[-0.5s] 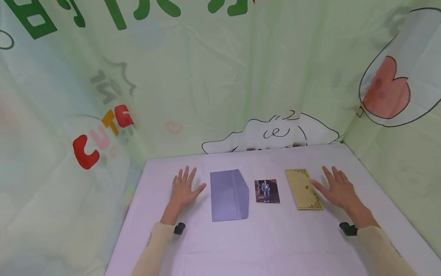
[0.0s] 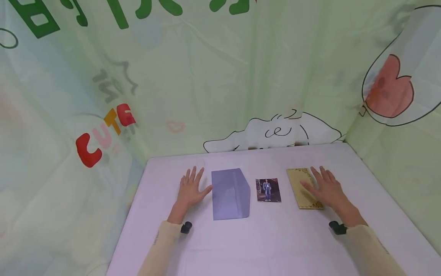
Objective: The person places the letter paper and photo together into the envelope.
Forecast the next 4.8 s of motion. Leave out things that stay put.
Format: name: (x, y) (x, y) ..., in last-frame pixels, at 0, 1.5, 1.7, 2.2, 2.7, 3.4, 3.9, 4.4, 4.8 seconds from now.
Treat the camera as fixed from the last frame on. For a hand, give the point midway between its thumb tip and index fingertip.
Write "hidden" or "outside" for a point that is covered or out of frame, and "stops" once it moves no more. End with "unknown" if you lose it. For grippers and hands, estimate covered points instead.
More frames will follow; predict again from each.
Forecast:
left hand: (218, 177) (235, 185) (237, 186) (242, 186) (246, 187) (247, 189) (245, 192) (242, 196) (242, 196)
right hand: (317, 175) (282, 182) (278, 183) (265, 186) (252, 191) stops

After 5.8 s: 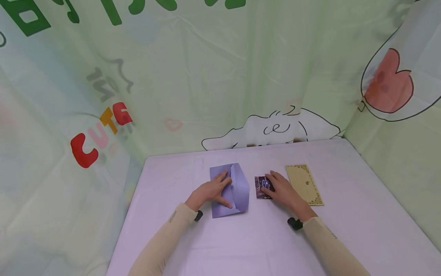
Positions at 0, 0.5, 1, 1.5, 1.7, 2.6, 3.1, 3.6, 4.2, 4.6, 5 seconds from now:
small photo of a person: (267, 187) (267, 188) (268, 188) (268, 185) (266, 184) (255, 185) (245, 188) (238, 190) (235, 192) stops
right hand: (274, 181) (283, 179) (286, 178) (286, 173) (285, 172) (272, 173) (262, 175) (254, 177) (247, 178) (244, 180) (242, 181)

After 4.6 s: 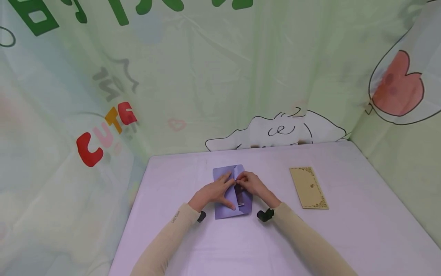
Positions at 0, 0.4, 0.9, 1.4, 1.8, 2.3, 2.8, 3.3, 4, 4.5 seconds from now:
right hand: (247, 181) (246, 182) (245, 183) (246, 184) (257, 184) (285, 179) (311, 176) (322, 187) (324, 182) (328, 181)

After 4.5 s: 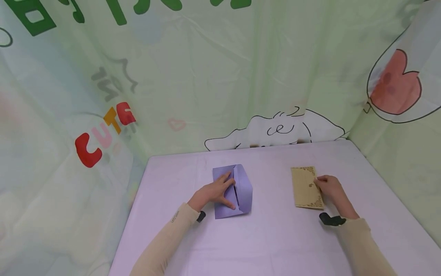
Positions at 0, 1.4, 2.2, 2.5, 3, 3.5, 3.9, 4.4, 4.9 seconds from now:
tan letter paper with ornate border: (307, 188) (286, 185) (274, 184) (269, 184) (260, 185) (254, 186) (248, 186) (245, 187) (241, 188)
right hand: (327, 180) (304, 177) (291, 176) (285, 175) (276, 176) (270, 177) (266, 178) (261, 178) (256, 179)

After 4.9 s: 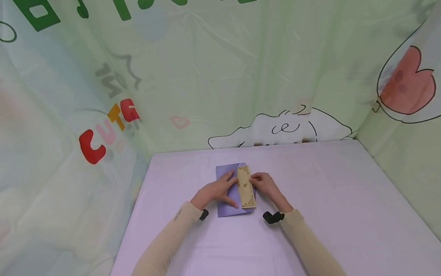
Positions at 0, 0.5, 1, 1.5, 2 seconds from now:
right hand: (260, 178) (255, 180) (249, 182) (248, 183) (260, 182)

